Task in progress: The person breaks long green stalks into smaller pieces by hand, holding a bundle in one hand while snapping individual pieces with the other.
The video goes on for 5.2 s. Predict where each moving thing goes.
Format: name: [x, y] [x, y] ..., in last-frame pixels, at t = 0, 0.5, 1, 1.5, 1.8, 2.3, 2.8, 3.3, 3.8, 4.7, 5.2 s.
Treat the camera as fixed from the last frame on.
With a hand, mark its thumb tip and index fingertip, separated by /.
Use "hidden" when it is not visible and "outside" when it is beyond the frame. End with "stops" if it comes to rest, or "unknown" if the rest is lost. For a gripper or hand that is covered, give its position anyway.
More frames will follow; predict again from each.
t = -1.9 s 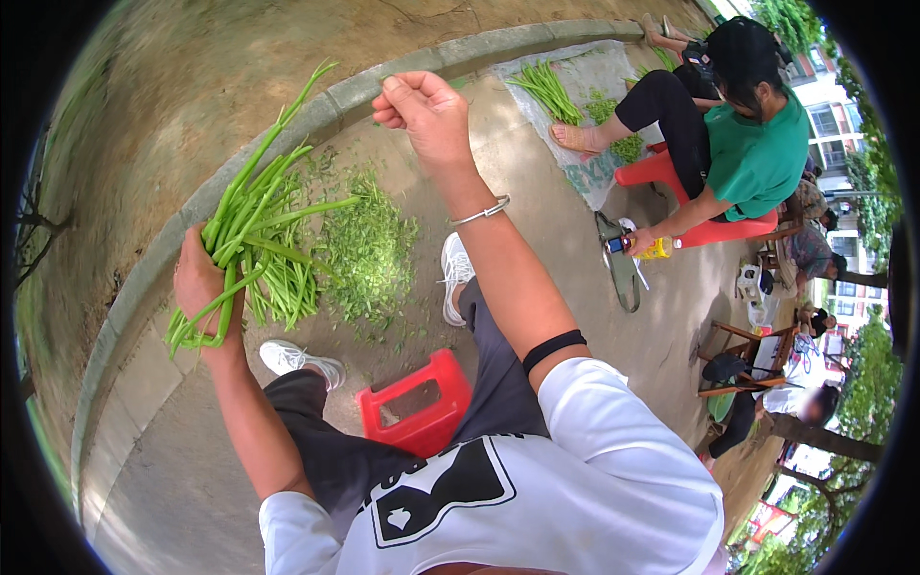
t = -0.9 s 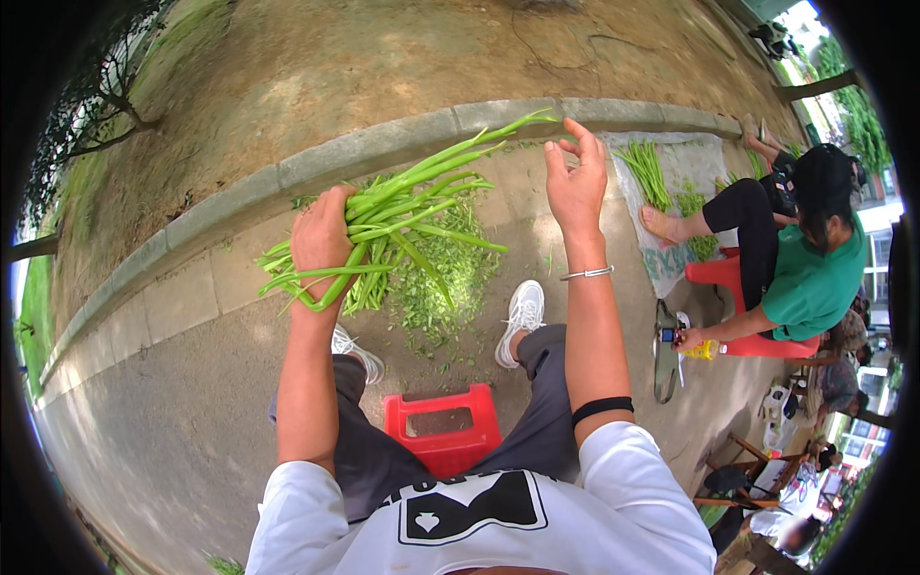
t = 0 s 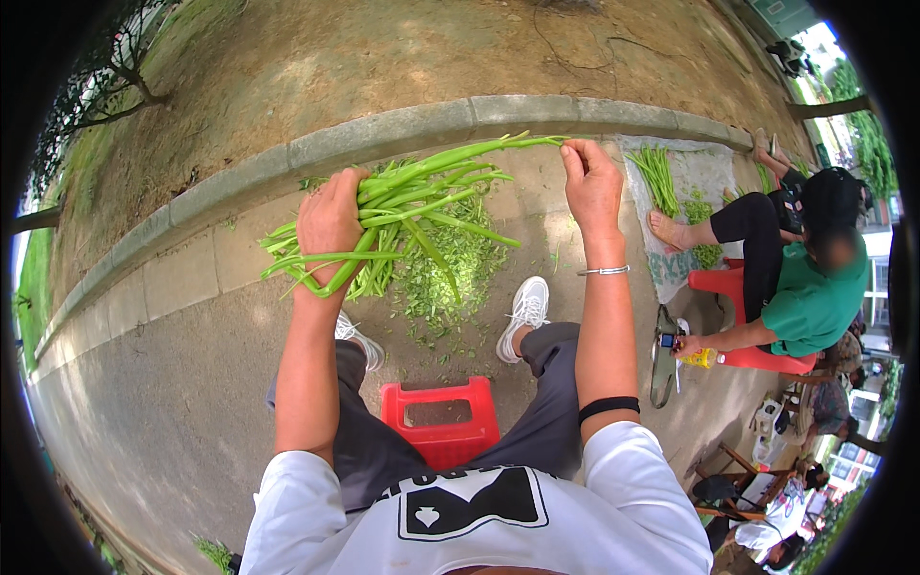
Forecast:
bundle of long green stalks: [385, 201] [398, 202] [377, 195] [396, 206] [391, 206] [393, 207] [385, 198] [388, 201] [385, 201] [422, 204] [361, 169]
left hand: [379, 202]/[364, 179] [389, 202]/[377, 179] [358, 199]/[351, 174] [385, 200]/[378, 183] [384, 202]/[375, 183] [387, 204]/[377, 184] [374, 200]/[365, 175] [382, 202]/[368, 180] [380, 203]/[366, 180] [419, 201]/[406, 180] [359, 194]/[343, 168]
right hand: [566, 150]/[572, 144] [600, 133]/[595, 130] [626, 142]/[629, 135] [579, 147]/[579, 134] [571, 156]/[573, 151] [579, 150]/[581, 151] [613, 141]/[613, 140] [565, 148]/[573, 135] [557, 155]/[566, 157] [612, 136]/[605, 136] [611, 144]/[608, 142]

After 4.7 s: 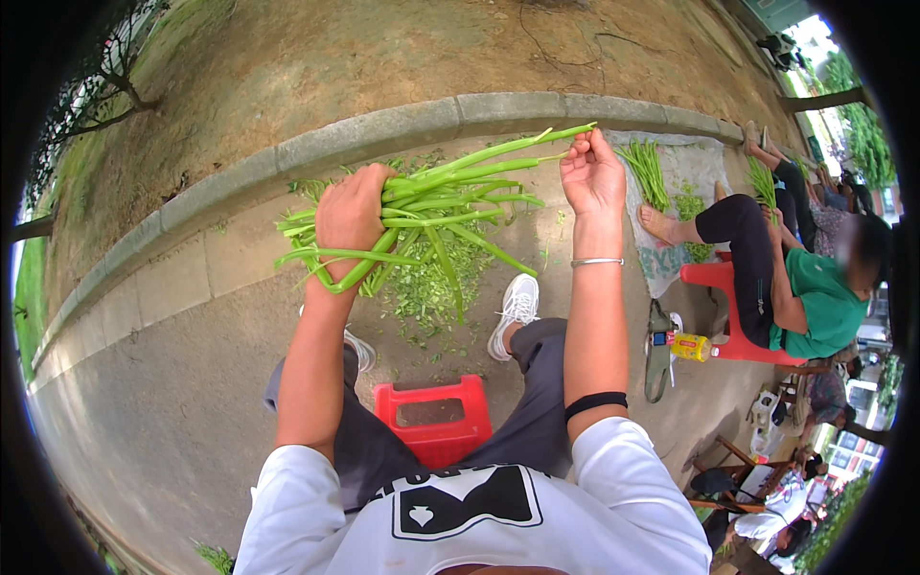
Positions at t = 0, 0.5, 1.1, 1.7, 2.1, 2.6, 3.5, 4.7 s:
bundle of long green stalks: [405, 203] [344, 170] [364, 170] [372, 177] [360, 170] [376, 179] [307, 162] [356, 168]
left hand: [402, 201]/[389, 180] [343, 195]/[326, 170] [371, 189]/[354, 168] [376, 199]/[357, 174] [360, 192]/[340, 170] [373, 193]/[356, 169] [310, 172]/[284, 157] [351, 185]/[336, 163]
right hand: [598, 130]/[590, 130] [596, 138]/[593, 136] [505, 151]/[498, 144] [559, 125]/[548, 126] [540, 142]/[545, 145] [546, 152]/[550, 157] [516, 167]/[514, 155] [495, 152]/[496, 154]

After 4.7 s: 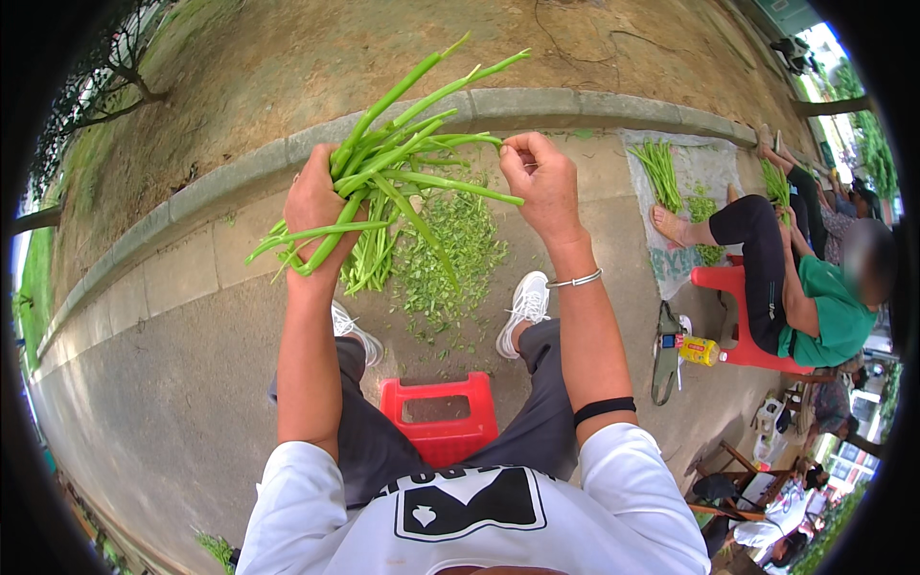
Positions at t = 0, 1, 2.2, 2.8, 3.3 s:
bundle of long green stalks: [367, 161] [367, 164] [344, 163] [376, 170] [378, 171]
right hand: [509, 147]/[510, 150] [499, 154]/[502, 146] [616, 133]/[620, 122] [497, 153]/[499, 133] [498, 158]/[499, 153]

